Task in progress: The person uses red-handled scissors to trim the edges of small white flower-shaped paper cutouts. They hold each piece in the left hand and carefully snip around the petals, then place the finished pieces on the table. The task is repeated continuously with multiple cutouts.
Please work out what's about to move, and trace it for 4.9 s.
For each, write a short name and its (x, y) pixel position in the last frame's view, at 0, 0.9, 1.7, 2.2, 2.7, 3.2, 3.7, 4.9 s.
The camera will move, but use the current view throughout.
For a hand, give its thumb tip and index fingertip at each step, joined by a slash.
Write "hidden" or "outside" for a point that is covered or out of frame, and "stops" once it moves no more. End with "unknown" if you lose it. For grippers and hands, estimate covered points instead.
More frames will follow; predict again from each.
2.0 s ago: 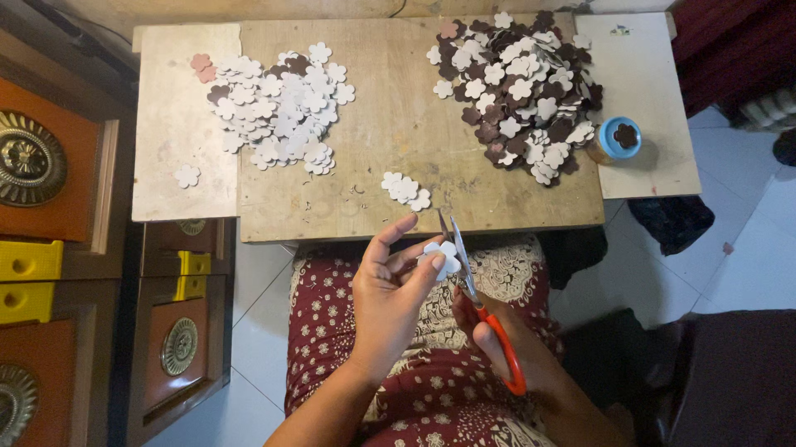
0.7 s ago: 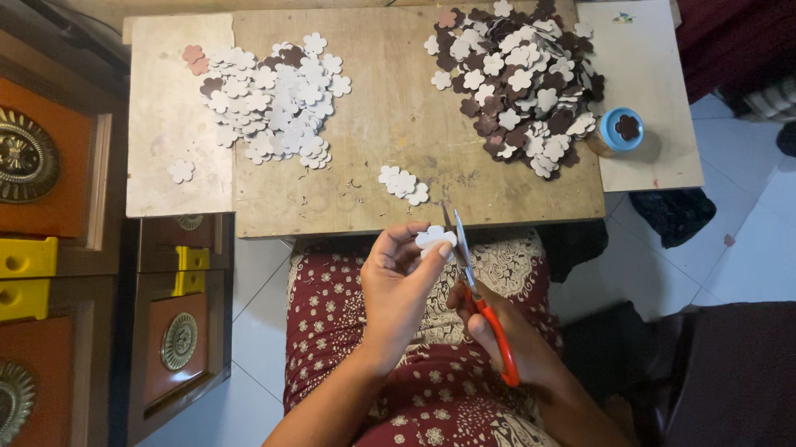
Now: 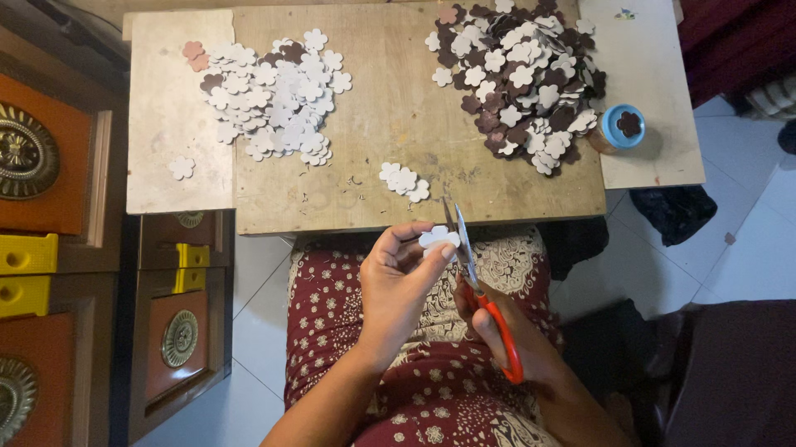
red-handled scissors: (478, 291) (481, 295) (479, 293) (481, 298) (484, 292) (482, 301) (486, 306) (475, 301)
white paper flower cutout: (439, 242) (433, 242) (434, 244) (430, 242) (425, 243) (440, 259) (440, 260) (453, 263)
left hand: (447, 249)/(433, 227) (437, 248)/(433, 221) (438, 251)/(434, 223) (429, 249)/(422, 220) (423, 246)/(418, 230) (436, 255)/(428, 246) (434, 259)/(430, 245) (448, 264)/(435, 259)
right hand: (480, 308)/(460, 313) (488, 321)/(468, 320) (487, 319)/(471, 321) (489, 323)/(474, 328) (494, 321)/(466, 314) (493, 331)/(459, 304) (497, 336)/(461, 313) (476, 328)/(447, 302)

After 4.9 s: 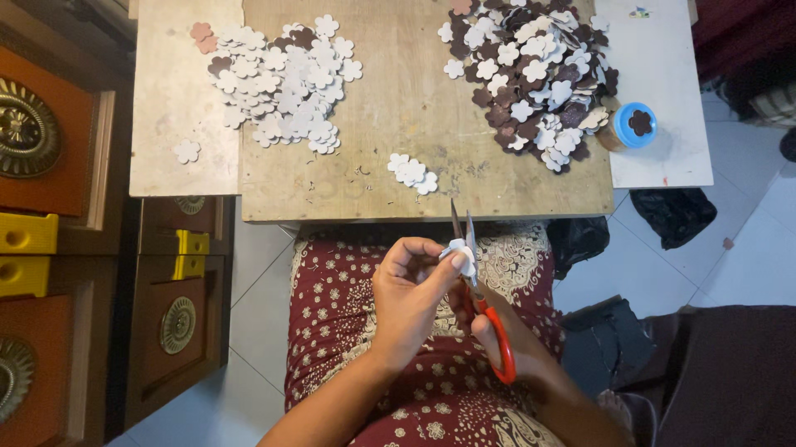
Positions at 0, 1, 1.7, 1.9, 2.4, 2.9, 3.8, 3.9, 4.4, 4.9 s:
white paper flower cutout: (459, 257) (456, 259) (450, 260) (452, 262) (448, 263) (439, 255) (438, 248) stops
left hand: (454, 257)/(441, 252) (453, 257)/(443, 250) (445, 258)/(439, 247) (447, 258)/(444, 249) (446, 259)/(444, 250) (440, 250)/(444, 235) (445, 253)/(431, 234) (445, 254)/(431, 233) (444, 254)/(432, 233) (438, 253)/(427, 229)
right hand: (480, 322)/(450, 296) (489, 325)/(463, 306) (495, 326)/(469, 301) (497, 326)/(466, 298) (494, 323)/(472, 304) (496, 322)/(470, 310) (483, 321)/(458, 303) (482, 320)/(460, 307) (487, 323)/(475, 322) (488, 324)/(476, 313)

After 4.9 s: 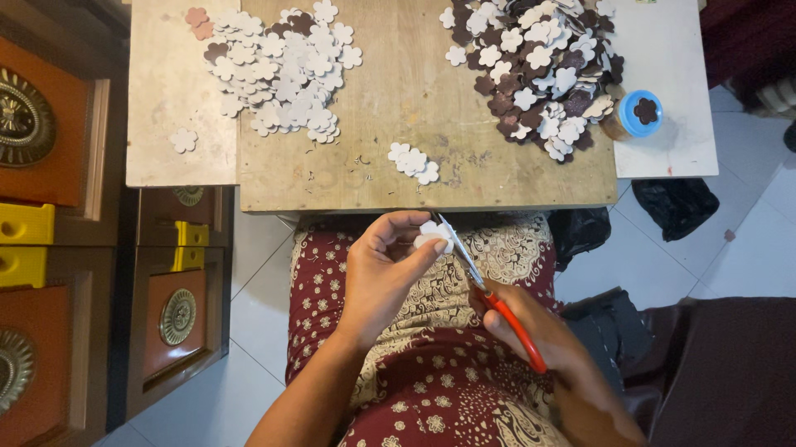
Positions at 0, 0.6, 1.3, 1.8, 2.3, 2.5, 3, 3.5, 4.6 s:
white paper flower cutout: (434, 237) (434, 233) (443, 235) (444, 236) (442, 237) (442, 237) (458, 247) stops
left hand: (439, 243)/(429, 220) (431, 234)/(423, 219) (438, 236)/(432, 225) (439, 239)/(434, 224) (434, 237)/(432, 222) (438, 238)/(430, 226) (459, 250)/(457, 242) (453, 244)/(451, 252) (455, 248)/(452, 254)
right hand: (490, 315)/(477, 305) (491, 317)/(484, 321) (490, 317)/(462, 293) (490, 317)/(467, 301) (492, 317)/(481, 324) (489, 317)/(473, 312) (487, 310)/(462, 303) (490, 316)/(450, 301) (485, 316)/(455, 298)

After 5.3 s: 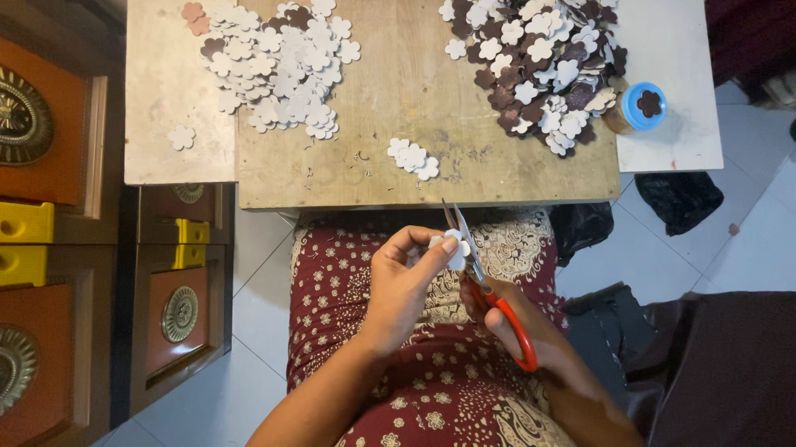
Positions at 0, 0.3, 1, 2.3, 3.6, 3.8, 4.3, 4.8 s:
white paper flower cutout: (450, 248) (441, 245) (446, 252) (435, 257) (428, 230) stops
left hand: (448, 244)/(448, 242) (441, 236)/(440, 237) (450, 248)/(448, 244) (442, 250)/(438, 251) (436, 237)/(434, 230) stops
right hand: (499, 317)/(465, 296) (494, 320)/(472, 313) (493, 316)/(462, 282) (495, 324)/(477, 312) (475, 305)/(450, 293) (479, 309)/(456, 291) stops

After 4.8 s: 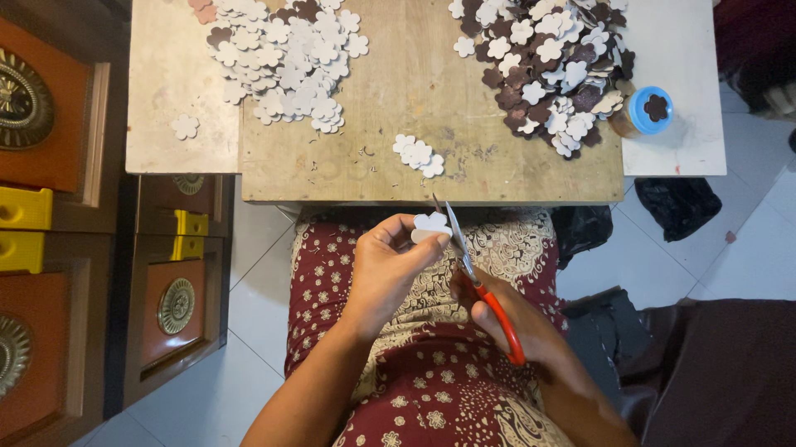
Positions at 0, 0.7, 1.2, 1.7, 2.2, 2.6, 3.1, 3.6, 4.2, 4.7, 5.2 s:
white paper flower cutout: (432, 228) (430, 230) (428, 225) (435, 229) (437, 233) (450, 233) (456, 237) (456, 241) (459, 240) (454, 244) (456, 246)
left hand: (439, 238)/(436, 229) (438, 240)/(436, 229) (428, 231)/(432, 224) (435, 238)/(431, 218) (441, 240)/(437, 228) (444, 234)/(436, 227) (459, 247)/(452, 230) (459, 250)/(452, 233) (463, 248)/(457, 238) (454, 243)/(451, 235) (455, 244)/(455, 240)
right hand: (482, 308)/(456, 295) (486, 311)/(472, 304) (491, 309)/(468, 303) (485, 304)/(457, 292) (483, 307)/(464, 301) (493, 306)/(466, 302) (490, 308)/(456, 291) (491, 312)/(460, 296) (488, 310)/(461, 301) (485, 309)/(457, 291) (496, 307)/(452, 294)

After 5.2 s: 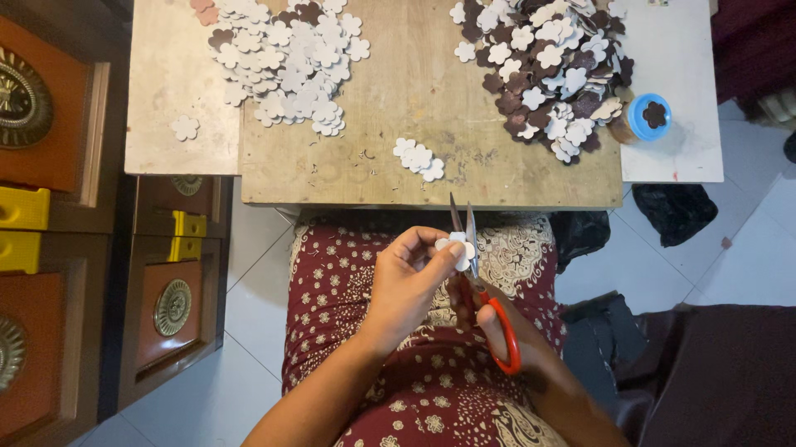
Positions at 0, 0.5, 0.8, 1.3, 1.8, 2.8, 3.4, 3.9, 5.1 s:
white paper flower cutout: (455, 250) (453, 250) (447, 251) (438, 251) (440, 253) (428, 230) stops
left hand: (455, 248)/(454, 244) (450, 248)/(450, 242) (447, 246)/(448, 238) (439, 246)/(437, 241) (441, 248)/(440, 245) (434, 239)/(434, 228) (440, 244)/(435, 230) (437, 246)/(430, 229) (430, 237)/(422, 223)
right hand: (495, 311)/(450, 298) (495, 314)/(459, 303) (498, 317)/(469, 313) (498, 321)/(484, 325) (492, 318)/(466, 307) (483, 313)/(454, 293) (472, 309)/(449, 292) (481, 314)/(465, 311) (483, 316)/(482, 322)

